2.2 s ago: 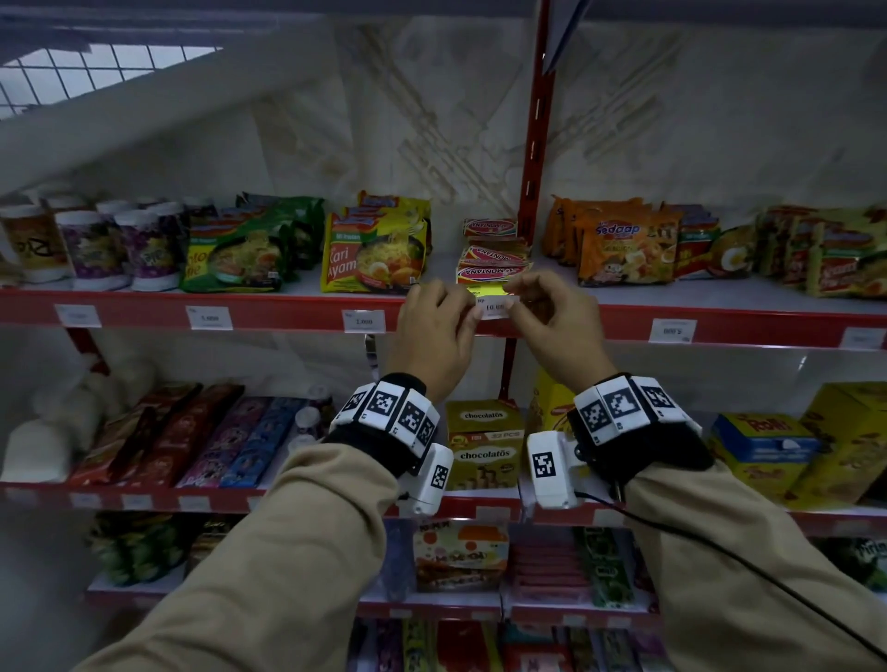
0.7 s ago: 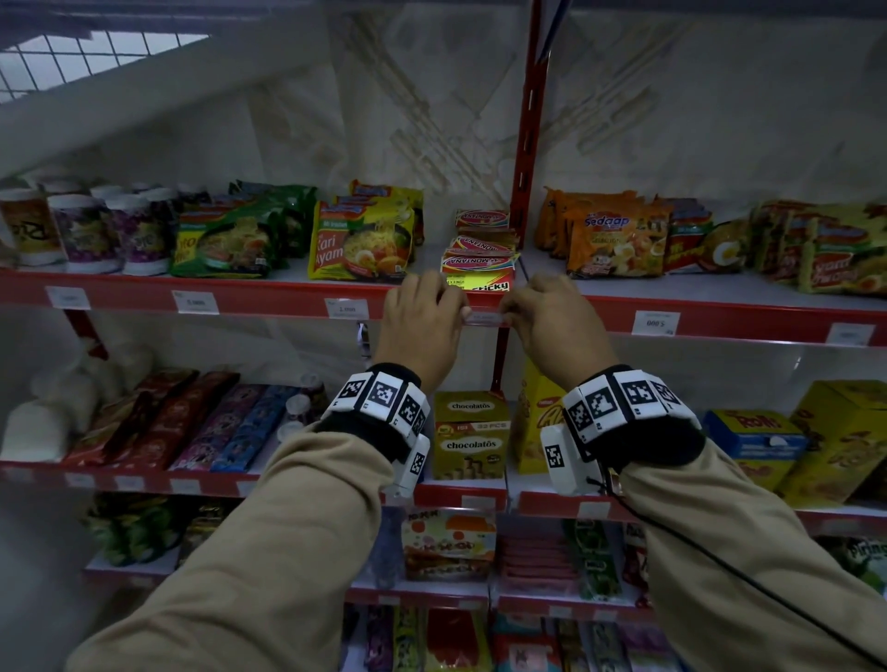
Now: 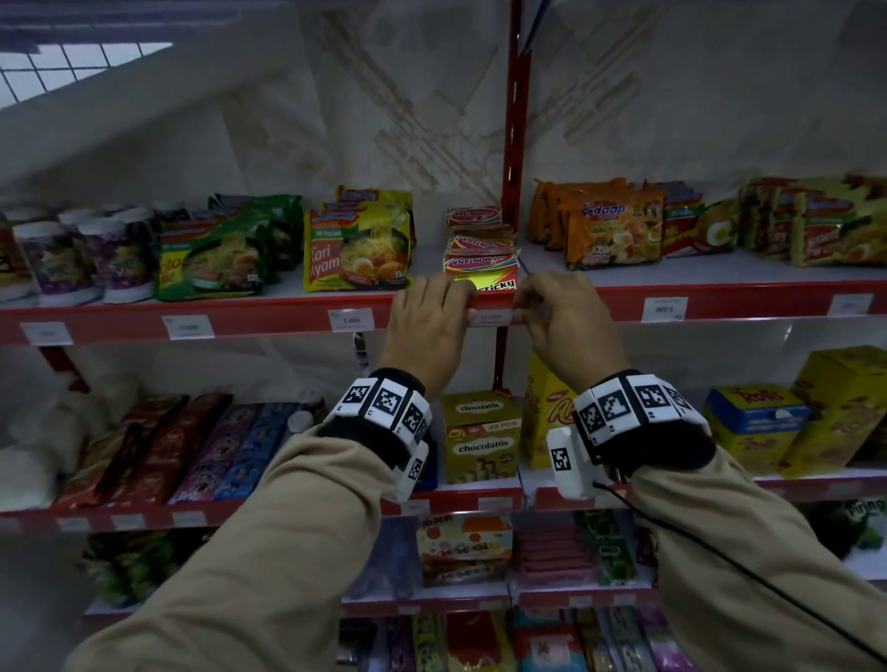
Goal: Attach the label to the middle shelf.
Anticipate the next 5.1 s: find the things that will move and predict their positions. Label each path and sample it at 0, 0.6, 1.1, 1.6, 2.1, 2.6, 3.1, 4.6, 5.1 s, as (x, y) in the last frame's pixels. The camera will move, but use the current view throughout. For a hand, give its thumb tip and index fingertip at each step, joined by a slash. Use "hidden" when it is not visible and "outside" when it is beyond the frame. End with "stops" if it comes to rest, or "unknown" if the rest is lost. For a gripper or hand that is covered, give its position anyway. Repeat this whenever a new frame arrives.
left hand: (465, 310)/(462, 297) (480, 329)/(495, 288) (584, 338)/(556, 297) (576, 345)/(558, 309) (631, 339)/(632, 291) (608, 314)/(623, 297) (607, 318)/(622, 301) (648, 298)/(629, 295) (644, 298)/(622, 297)
right hand: (520, 312)/(519, 304) (567, 304)/(554, 295) (656, 300)/(640, 291) (637, 313)/(628, 293) (655, 315)/(666, 293) (661, 313)/(666, 289) (662, 305)/(666, 298) (687, 300)/(677, 294) (693, 302)/(679, 300)

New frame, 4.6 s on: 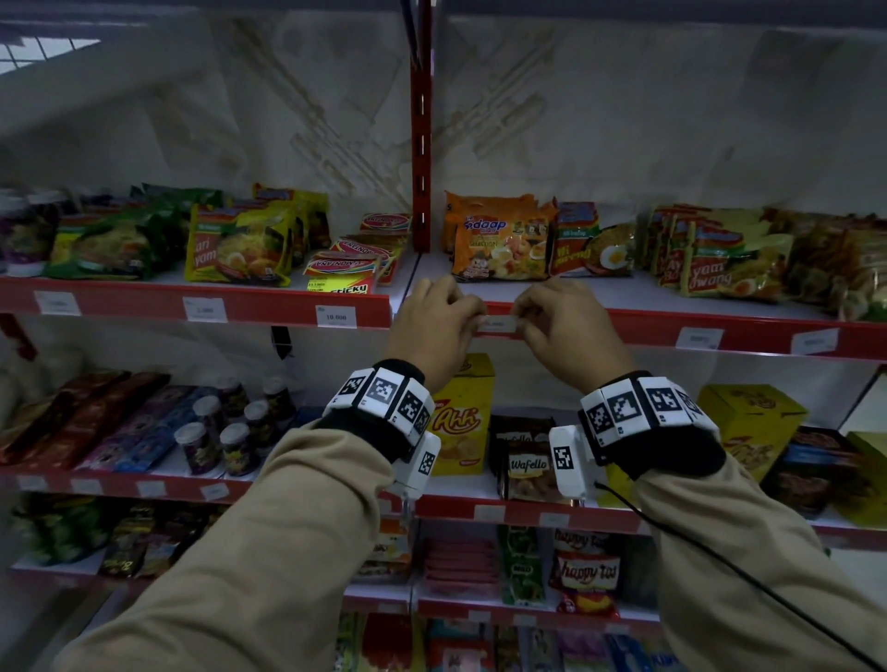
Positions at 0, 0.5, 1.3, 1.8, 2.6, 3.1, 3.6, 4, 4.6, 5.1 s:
white price label: (699, 338) (699, 338) (699, 338) (699, 338) (700, 338) (698, 340) (698, 340) (711, 320) (672, 321) (635, 309)
left hand: (481, 313)/(473, 310) (479, 313)/(470, 311) (460, 320)/(468, 311) (491, 319)/(493, 303) (646, 346)/(647, 316) (656, 342)/(648, 326) (652, 350)/(650, 328) (657, 344)/(649, 327) (666, 327)/(644, 317) (620, 319)/(614, 296)
right hand: (523, 319)/(517, 313) (528, 322)/(518, 319) (540, 327)/(523, 315) (592, 332)/(597, 320) (697, 340)/(703, 323) (694, 341)/(694, 328) (691, 337)/(694, 326) (705, 315)/(721, 310) (693, 307)/(688, 304) (663, 302)/(649, 294)

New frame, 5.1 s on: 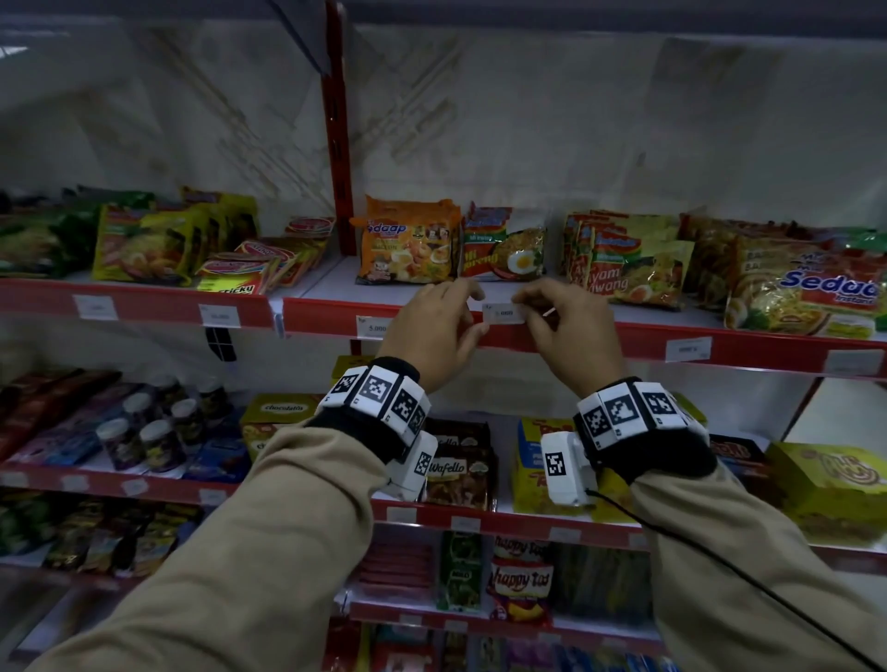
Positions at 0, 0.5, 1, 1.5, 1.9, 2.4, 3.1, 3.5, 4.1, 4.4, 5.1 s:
white price label: (503, 313) (500, 332) stops
white price label: (687, 349) (687, 349) (687, 349) (687, 349) (687, 349) (689, 350) (681, 355) (706, 321) (679, 315) (657, 337) (656, 346)
left hand: (484, 322)/(481, 300) (479, 324)/(473, 323) (482, 320)/(469, 321) (466, 341)/(473, 318) (463, 351)/(469, 321) (615, 360)/(619, 315) (649, 362)/(655, 337) (670, 341)/(654, 333) (664, 339)/(655, 321) (651, 338)/(647, 317) (647, 334)/(635, 331)
right hand: (527, 306)/(514, 298) (515, 329)/(517, 319) (520, 334)/(519, 328) (519, 338)/(527, 325) (568, 353)/(574, 330) (690, 361)/(705, 339) (694, 361)/(696, 345) (717, 319)/(725, 306) (708, 314)/(699, 311) (678, 334)/(673, 330) (677, 342)/(681, 340)

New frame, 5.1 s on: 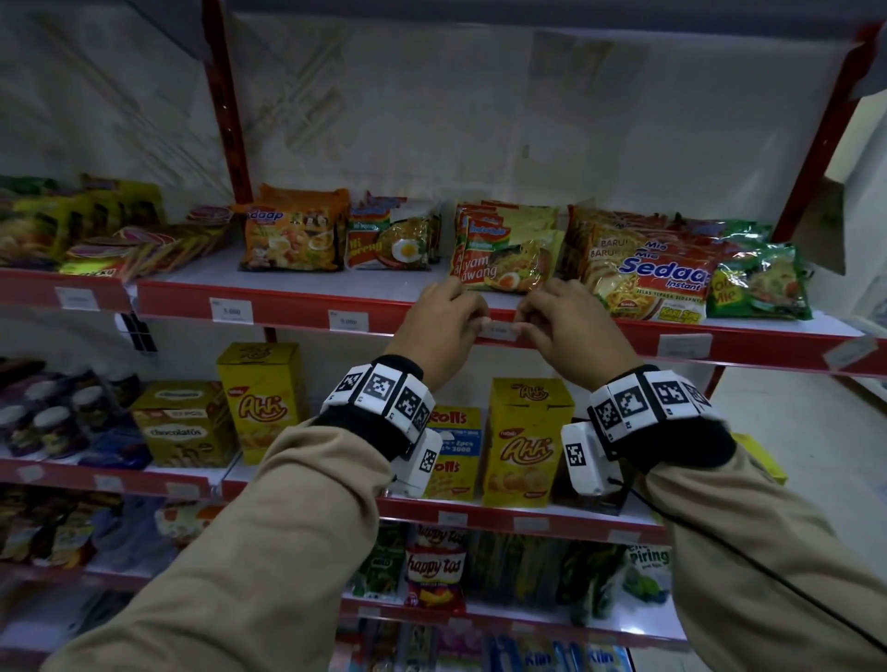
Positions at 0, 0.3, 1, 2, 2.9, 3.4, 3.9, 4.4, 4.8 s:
white price label: (685, 346) (685, 346) (685, 346) (683, 346) (680, 343) (710, 313) (673, 316) (668, 330) (655, 321)
left hand: (483, 317)/(478, 315) (483, 318)/(478, 317) (474, 324)/(475, 314) (628, 359)/(635, 319) (656, 370)/(648, 335) (656, 350)/(645, 329) (654, 325)/(633, 330) (650, 336)/(633, 329) (635, 332)/(622, 312)
right hand: (512, 325)/(519, 323) (514, 327)/(521, 324) (515, 332)/(530, 320) (665, 350)/(690, 333) (673, 353)/(682, 334) (702, 311)/(713, 305) (695, 304)/(697, 307) (692, 312)/(682, 307) (678, 318)/(673, 316)

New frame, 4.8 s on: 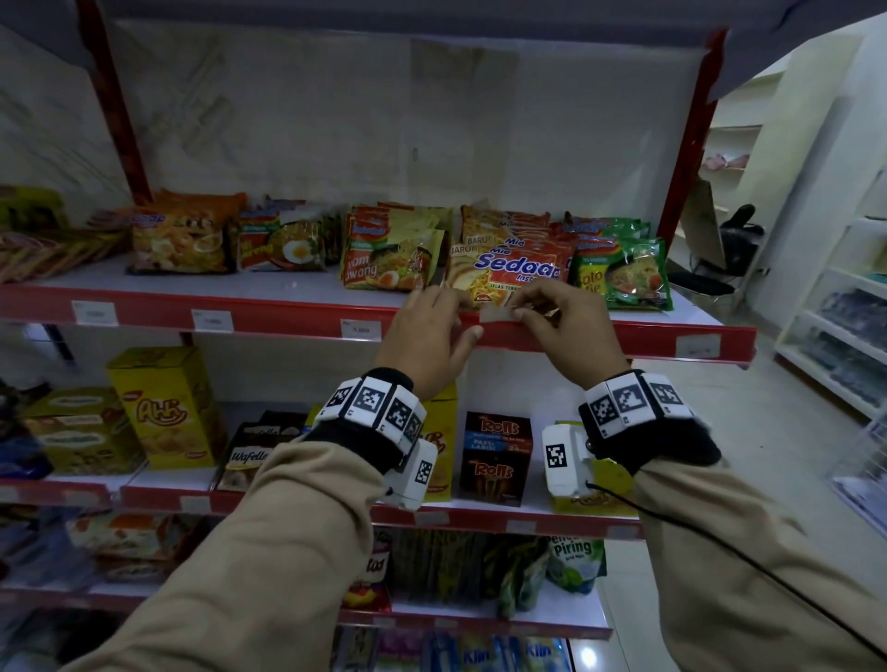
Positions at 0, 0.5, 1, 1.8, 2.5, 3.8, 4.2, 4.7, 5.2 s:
white price label: (498, 313) (499, 330) (499, 338) (501, 338) hidden (491, 335) stops
white price label: (697, 346) (697, 346) (697, 346) (697, 346) (689, 346) (671, 335) (663, 312) (645, 319) (633, 331)
left hand: (478, 325)/(470, 305) (481, 322)/(472, 317) (481, 324)/(473, 323) (471, 324)/(468, 320) (547, 348)/(543, 313) (665, 344)/(656, 327) (670, 323)/(656, 320) (652, 323)/(644, 307) (641, 326)/(631, 325)
right hand: (518, 310)/(512, 308) (518, 331)/(519, 323) (523, 335)/(523, 330) (523, 337)/(527, 328) (673, 358)/(680, 334) (707, 327)/(706, 323) (692, 319)/(698, 301) (694, 310)/(690, 309) (682, 334)/(676, 326)

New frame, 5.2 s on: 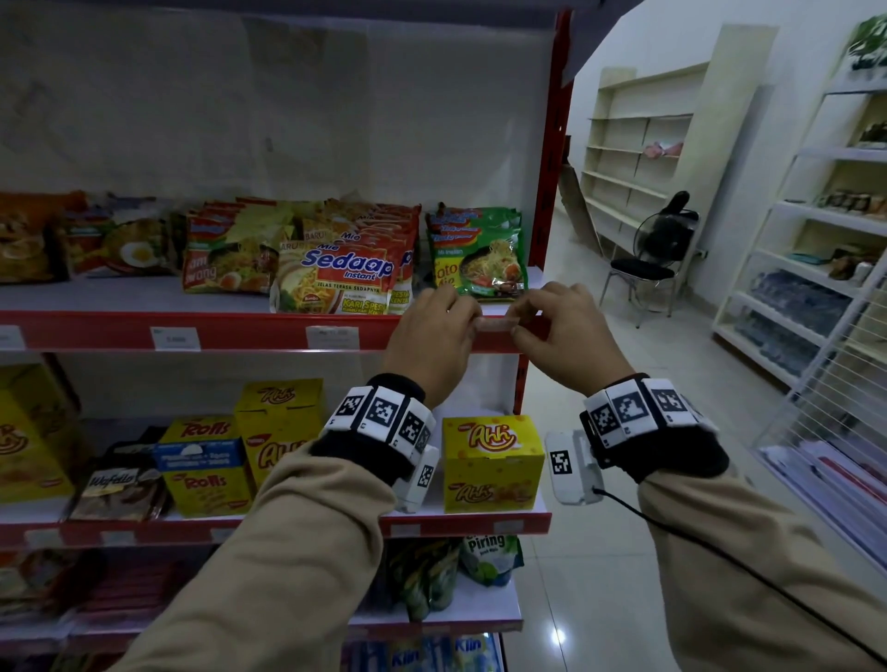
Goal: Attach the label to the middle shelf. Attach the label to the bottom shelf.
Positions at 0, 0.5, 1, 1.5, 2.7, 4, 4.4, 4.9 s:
white price label: (495, 324) (493, 339) (488, 341) (489, 340) (498, 313) hidden hidden hidden
white price label: (509, 527) (509, 527) (509, 527) (509, 527) (509, 527) hidden (503, 530) (489, 529)
left hand: (473, 321)/(468, 319) (480, 323)/(462, 325) (475, 323)/(461, 324) (458, 335)/(462, 327) (488, 557)/(485, 504) (471, 569)/(474, 532) (478, 552)/(476, 528) (487, 537)/(477, 527)
right hand: (513, 327)/(511, 318) (514, 334)/(514, 323) (513, 333)/(511, 325) (523, 338)/(524, 322) (526, 547)/(542, 511) (515, 544)/(511, 529) (512, 530)/(506, 525) (496, 527)/(498, 521)

